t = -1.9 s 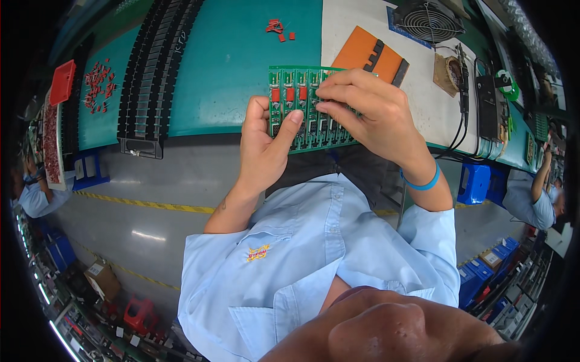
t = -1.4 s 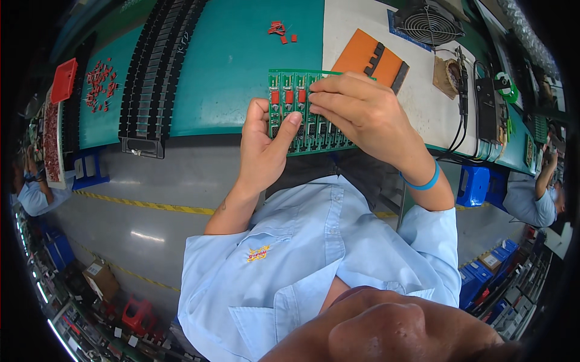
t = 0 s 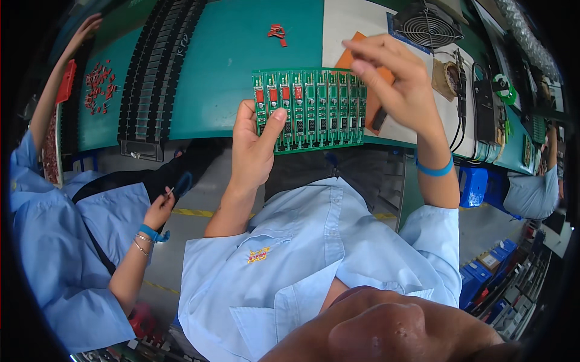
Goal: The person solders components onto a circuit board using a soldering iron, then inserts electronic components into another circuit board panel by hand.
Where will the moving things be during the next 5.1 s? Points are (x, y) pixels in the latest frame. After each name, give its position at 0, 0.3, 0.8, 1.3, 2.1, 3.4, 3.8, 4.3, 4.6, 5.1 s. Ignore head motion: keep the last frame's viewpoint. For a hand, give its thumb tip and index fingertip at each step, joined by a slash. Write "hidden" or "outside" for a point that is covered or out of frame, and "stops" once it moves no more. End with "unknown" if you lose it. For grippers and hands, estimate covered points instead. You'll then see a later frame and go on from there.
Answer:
green circuit board panel: (310, 110) (323, 109) (326, 110) (327, 114) (330, 104) (332, 117) (322, 117) (322, 117) (319, 104) (293, 120)
red film capacitor: (298, 92) (312, 93) (318, 95) (321, 97) (325, 89) (326, 101) (290, 100) (285, 98) (302, 77) (280, 97)
red film capacitor: hidden hidden (339, 99) (342, 101) (341, 93) (339, 104) (314, 104) (320, 103) (329, 86) (291, 100)
left hand: (280, 114)/(275, 105) (293, 113)/(285, 104) (299, 115)/(290, 106) (301, 119)/(291, 108) (306, 107)/(297, 97) (305, 118)/(297, 108) (294, 116)/(287, 93) (281, 108)/(280, 86) (280, 123)/(287, 92) (266, 137)/(262, 105)
right hand: (351, 70)/(346, 52) (350, 108)/(345, 91) (342, 107)/(339, 93) (343, 109)/(341, 96) (344, 101)/(342, 88) (347, 99)/(348, 76) (331, 105)/(336, 85) (337, 103)/(340, 85) (338, 83)/(339, 64) (328, 30)/(327, 23)

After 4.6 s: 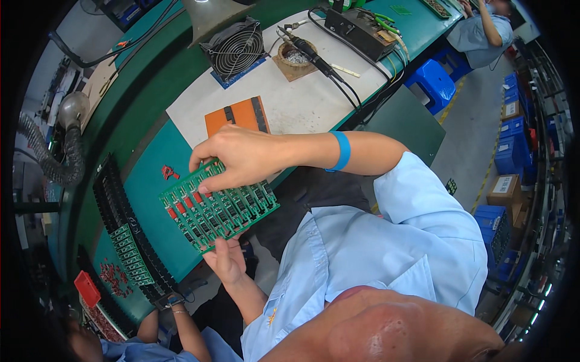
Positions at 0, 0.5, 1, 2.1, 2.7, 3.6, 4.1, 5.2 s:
green circuit board panel: (219, 205) (225, 221) (218, 230) (208, 203) (215, 203) (215, 182) (213, 189) (213, 189)
red film capacitor: (198, 196) (205, 216) (198, 225) (184, 198) (190, 199) (194, 180) (198, 182) (201, 180)
red film capacitor: (208, 193) (212, 211) (204, 220) (189, 191) (197, 191) (201, 173) (205, 176) (208, 175)
red film capacitor: hidden hidden hidden hidden hidden (311, 178) (220, 167) (208, 176)
left hand: (213, 237)/(200, 213) (221, 246)/(202, 230) (216, 252)/(196, 236) (208, 224)/(198, 207) (216, 227)/(201, 209) (215, 209)/(200, 193) (222, 207)/(205, 191) (226, 208)/(213, 193)
right hand: (207, 188)/(201, 171) (182, 149)/(179, 142) (179, 171)/(178, 167) (283, 203)/(272, 207) (302, 172)/(288, 162) (314, 197)/(310, 195) (227, 174)/(213, 168) (219, 179)/(211, 176)

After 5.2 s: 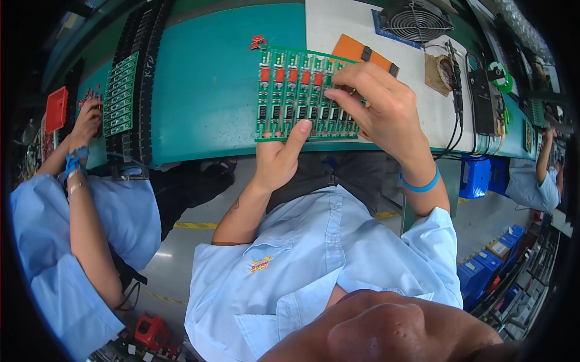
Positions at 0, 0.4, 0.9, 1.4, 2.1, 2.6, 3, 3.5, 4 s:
green circuit board panel: (310, 96) (317, 94) (317, 94) (314, 95) (291, 127) (274, 140) (284, 116) (283, 114) (317, 92)
red film capacitor: (306, 78) (314, 74) (314, 74) (311, 75) (276, 105) (255, 124) (266, 96) (265, 93) (300, 71)
red film capacitor: (318, 80) (325, 77) (326, 77) (323, 77) (289, 107) (268, 123) (280, 96) (277, 94) (314, 72)
red film capacitor: (331, 82) (333, 81) (336, 79) (338, 77) (302, 108) (281, 123) (293, 96) (289, 94) (328, 74)
red film capacitor: hidden hidden hidden hidden hidden hidden hidden (322, 49) (378, 58)
left hand: (304, 124)/(305, 99) (313, 123)/(314, 97) (313, 123)/(313, 93) (310, 118)/(309, 87) (275, 151)/(268, 117) (256, 168)/(245, 136) (270, 144)/(264, 111) (266, 137)/(262, 108) (298, 118)/(296, 84)
right hand: (336, 95)/(339, 86) (342, 94)/(342, 85) (341, 92)/(342, 81) (343, 87)/(340, 77) (332, 59)/(326, 46) (265, 46)/(268, 38) (306, 36)/(306, 32) (323, 49)/(323, 45) (379, 64)/(370, 55)

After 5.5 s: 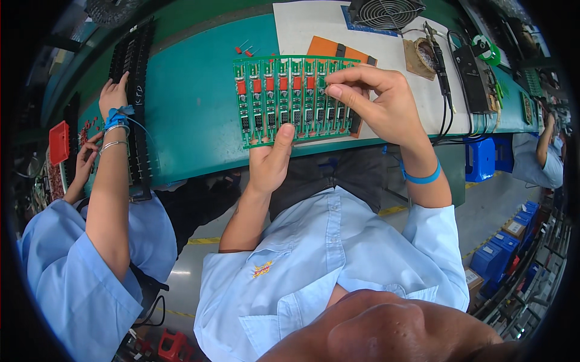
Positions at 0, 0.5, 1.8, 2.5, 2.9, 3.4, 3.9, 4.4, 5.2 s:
green circuit board panel: (299, 100) (303, 99) (306, 105) (305, 106) (297, 109) (299, 106) (290, 108) (285, 110) (282, 112)
red film capacitor: (284, 83) (291, 83) (298, 84) (294, 84) (283, 90) (286, 87) (273, 87) (268, 89) (264, 91)
red film capacitor: (297, 82) (305, 83) (311, 88) (306, 87) (296, 92) (298, 89) (286, 89) (280, 90) (277, 92)
red film capacitor: (311, 82) (318, 83) (319, 89) hidden hidden hidden hidden (338, 58) hidden
red film capacitor: (329, 85) (327, 81) hidden (330, 92) (320, 95) (323, 94) (311, 92) (305, 93) (301, 96)
left hand: (288, 129)/(273, 93) (293, 128)/(281, 94) (291, 124)/(288, 90) (290, 123)/(289, 95) (284, 133)/(280, 103) (285, 130)/(276, 97) (271, 131)/(262, 100) (267, 134)/(255, 101) (258, 135)/(253, 103)
right hand: (333, 95)/(329, 86) (330, 89)/(327, 78) (332, 87)/(336, 86) (338, 70)/(336, 64) (312, 35)/(311, 33) (311, 37)/(309, 32) (337, 47)/(333, 47) (333, 52)/(326, 53) (328, 49)/(322, 48)

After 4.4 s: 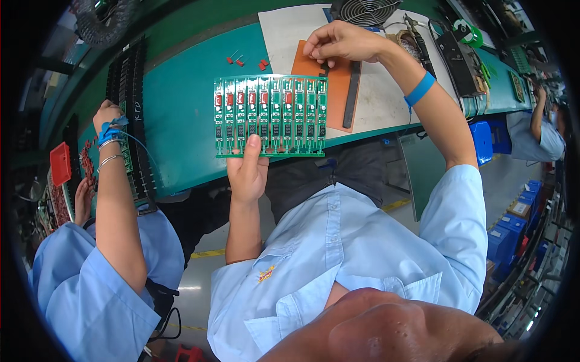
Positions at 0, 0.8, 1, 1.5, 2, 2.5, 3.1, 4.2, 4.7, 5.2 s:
green circuit board panel: (271, 116) (268, 118) (268, 118) (269, 119) (279, 105) stops
red film capacitor: (253, 98) (250, 100) (251, 100) (251, 100) (264, 87) (269, 86) (269, 87) stops
red film capacitor: (265, 98) (262, 100) (262, 101) (264, 100) (276, 88) (281, 87) stops
red film capacitor: (319, 60) hidden hidden hidden (322, 68) (301, 88) (298, 87) (299, 88) (298, 90) (294, 90)
red film capacitor: (288, 98) (285, 101) (287, 101) (287, 102) (299, 90) hidden hidden hidden hidden hidden
left hand: (256, 140)/(242, 110) (248, 142)/(240, 112) (248, 143)/(240, 113) (251, 139)/(241, 110) (264, 126)/(256, 99) (270, 127)/(261, 96) stops
right hand: (313, 55)/(307, 56) (309, 53)/(303, 52) (308, 52)/(303, 53) (315, 43)/(308, 37) (326, 78)/(324, 64) (304, 95)/(301, 85) (303, 96)/(301, 86) (303, 95)/(304, 89) (303, 100)/(303, 92) (303, 96)/(297, 89)

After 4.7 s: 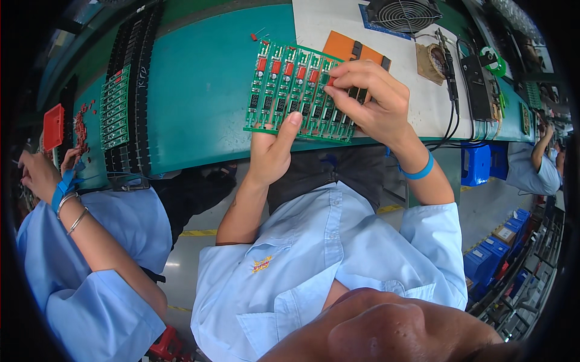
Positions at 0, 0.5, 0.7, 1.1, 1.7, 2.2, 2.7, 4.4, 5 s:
green circuit board panel: (306, 93) (307, 94) (305, 93) (306, 91) (305, 91) (306, 92) (311, 105) (310, 112) (288, 118)
red film capacitor: (302, 73) (303, 74) (301, 73) (301, 71) (299, 71) (299, 71) (309, 76) (307, 75) (284, 87)
red film capacitor: (314, 77) (315, 77) (314, 77) (314, 74) (311, 74) (313, 75) (321, 84) (314, 81) (294, 93)
red film capacitor: (331, 81) (327, 80) (324, 80) (326, 78) (324, 77) (325, 80) hidden (327, 87) (313, 50)
red film capacitor: hidden hidden hidden hidden hidden hidden hidden (334, 94) (313, 106)
right hand: (333, 92)/(336, 85) (334, 88)/(331, 80) (335, 87)/(328, 80) (334, 86)/(330, 76) (328, 93)/(329, 77) (341, 82)/(335, 73) (347, 93)/(343, 84) (336, 90)/(332, 82) (326, 53)/(327, 58)

